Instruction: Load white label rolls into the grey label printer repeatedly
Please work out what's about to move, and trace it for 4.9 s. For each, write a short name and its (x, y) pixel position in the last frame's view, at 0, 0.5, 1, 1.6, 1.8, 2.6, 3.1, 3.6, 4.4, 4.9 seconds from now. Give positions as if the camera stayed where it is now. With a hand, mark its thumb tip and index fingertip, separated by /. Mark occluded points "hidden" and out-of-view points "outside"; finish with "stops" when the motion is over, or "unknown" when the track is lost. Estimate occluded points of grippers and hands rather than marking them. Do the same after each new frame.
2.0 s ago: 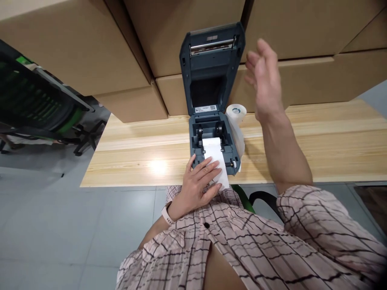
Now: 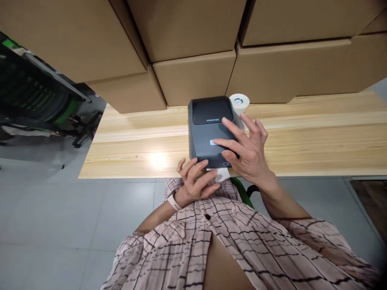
grey label printer: (213, 131) (216, 127) (211, 109) (212, 105) (210, 101) (211, 105) (211, 105) (208, 97) stops
small white label roll: (211, 134) (211, 134) (211, 134) (208, 134) (210, 135) (258, 125) stops
large white label roll: (239, 104) (239, 104) (239, 104) (239, 104) (239, 104) (239, 104) (245, 100) (212, 125) (208, 123) (209, 124)
left hand: (215, 182)/(213, 175) (177, 134)/(179, 129) (200, 129)/(192, 110) (199, 130)/(190, 112) (193, 132)/(190, 107) (190, 132)/(192, 111) (191, 132)/(192, 111) (192, 132)/(191, 111) (192, 130)/(193, 114) (193, 130)/(193, 115)
right hand: (221, 151)/(214, 143) (246, 151)/(239, 124) (253, 25)/outside (206, 131)/(203, 134) (211, 139)/(200, 133) (259, 121)/(254, 105) (240, 104)/(239, 88) (208, 139)/(203, 125) (207, 151)/(197, 140) (205, 167)/(197, 150)

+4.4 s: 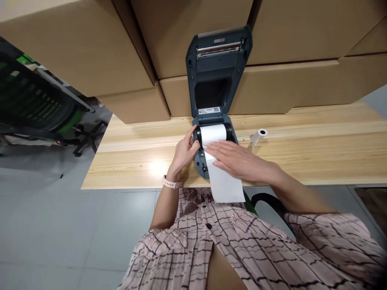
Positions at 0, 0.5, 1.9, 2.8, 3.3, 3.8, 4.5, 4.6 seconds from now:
grey label printer: (213, 114) (214, 113) hidden (219, 145) (219, 151) (222, 149) stops
large white label roll: (213, 134) (214, 134) (221, 141) stops
left hand: (197, 141)/(197, 125) (197, 140)/(197, 126) (194, 180)/(200, 169) (208, 162)/(194, 142) (209, 181)/(199, 173) (227, 194)/(220, 194) (206, 179)/(204, 188) (194, 174)/(194, 169)
right hand: (212, 162)/(202, 150) (211, 178)/(203, 160) unknown

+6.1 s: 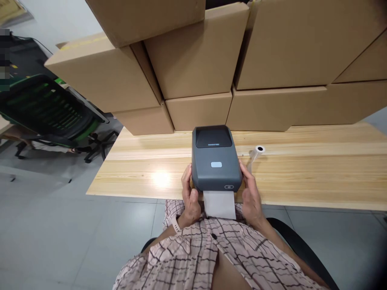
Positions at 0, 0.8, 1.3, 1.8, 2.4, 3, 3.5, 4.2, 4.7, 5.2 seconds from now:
grey label printer: (215, 159) (212, 130) (212, 127) (212, 128) (213, 131) stops
small white label roll: (258, 151) (258, 151) (258, 151) (258, 151) (258, 151) (277, 162) (307, 180) (210, 160) stops
large white label roll: hidden (211, 149) (211, 150) (221, 146) (237, 133) stops
left hand: (192, 190)/(189, 168) (199, 146)/(194, 136) (200, 156)/(195, 137) (199, 158)/(201, 139) (199, 157)/(201, 138) (198, 158)/(200, 138) (198, 158)/(199, 139) (198, 157)/(197, 137) (201, 155)/(199, 139) (205, 152)/(199, 137)
right hand: (241, 190)/(241, 165) (221, 87)/(231, 58) (205, 155)/(198, 141) (224, 160)/(203, 128) (232, 139)/(229, 119) (240, 153)/(238, 148) (312, 169)/(271, 150) (215, 171)/(208, 173) (207, 189)/(205, 175) (208, 191)/(204, 175)

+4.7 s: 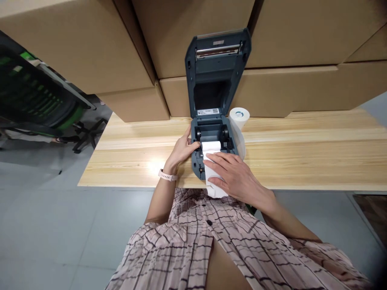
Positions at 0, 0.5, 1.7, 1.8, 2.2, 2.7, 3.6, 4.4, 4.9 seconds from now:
grey label printer: (212, 115) (212, 117) (216, 119) (216, 120) (218, 144) (216, 143) (216, 147) (221, 142) (214, 117)
small white label roll: (211, 147) (213, 147) (219, 154) stops
left hand: (200, 143)/(197, 125) (204, 140)/(198, 123) (228, 199)/(236, 184) (222, 198)/(234, 189) (202, 160)/(183, 134) (207, 161)/(193, 138) (230, 186)/(222, 195) (212, 183)/(210, 194) (202, 140)/(195, 122)

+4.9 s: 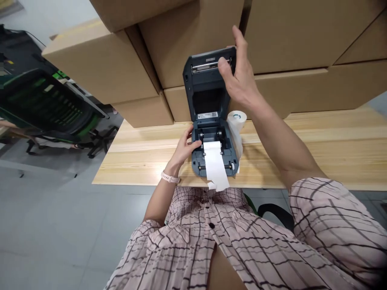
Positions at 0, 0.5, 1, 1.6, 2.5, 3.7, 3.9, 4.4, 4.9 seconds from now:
small white label roll: (212, 147) (211, 144) (252, 138) (260, 135) stops
large white label roll: (236, 121) (236, 121) (236, 121) (236, 121) (214, 136) (210, 136) stops
right hand: (218, 57)/(230, 28) (207, 142)/(199, 140) (255, 142)/(244, 130) (255, 127)/(251, 108) (210, 144)/(209, 133) (206, 174)/(198, 162) (206, 174)/(199, 165) (207, 173)/(203, 167) (214, 183)/(208, 180)

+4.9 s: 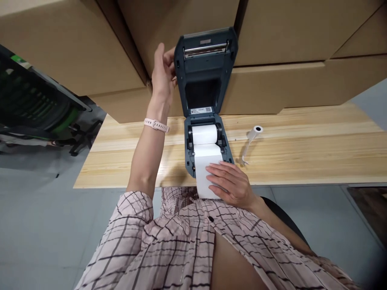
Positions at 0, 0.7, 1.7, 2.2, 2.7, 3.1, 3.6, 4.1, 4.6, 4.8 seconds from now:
grey label printer: (206, 123) (209, 141) (207, 123) (206, 141) (206, 142) (207, 140) (208, 142) (208, 125) (205, 113) (206, 113)
right hand: (209, 184)/(203, 181) (248, 183)/(243, 171) (214, 177)/(192, 157) (229, 158)/(209, 149) (224, 160)/(208, 153) (209, 160)/(208, 158) unknown

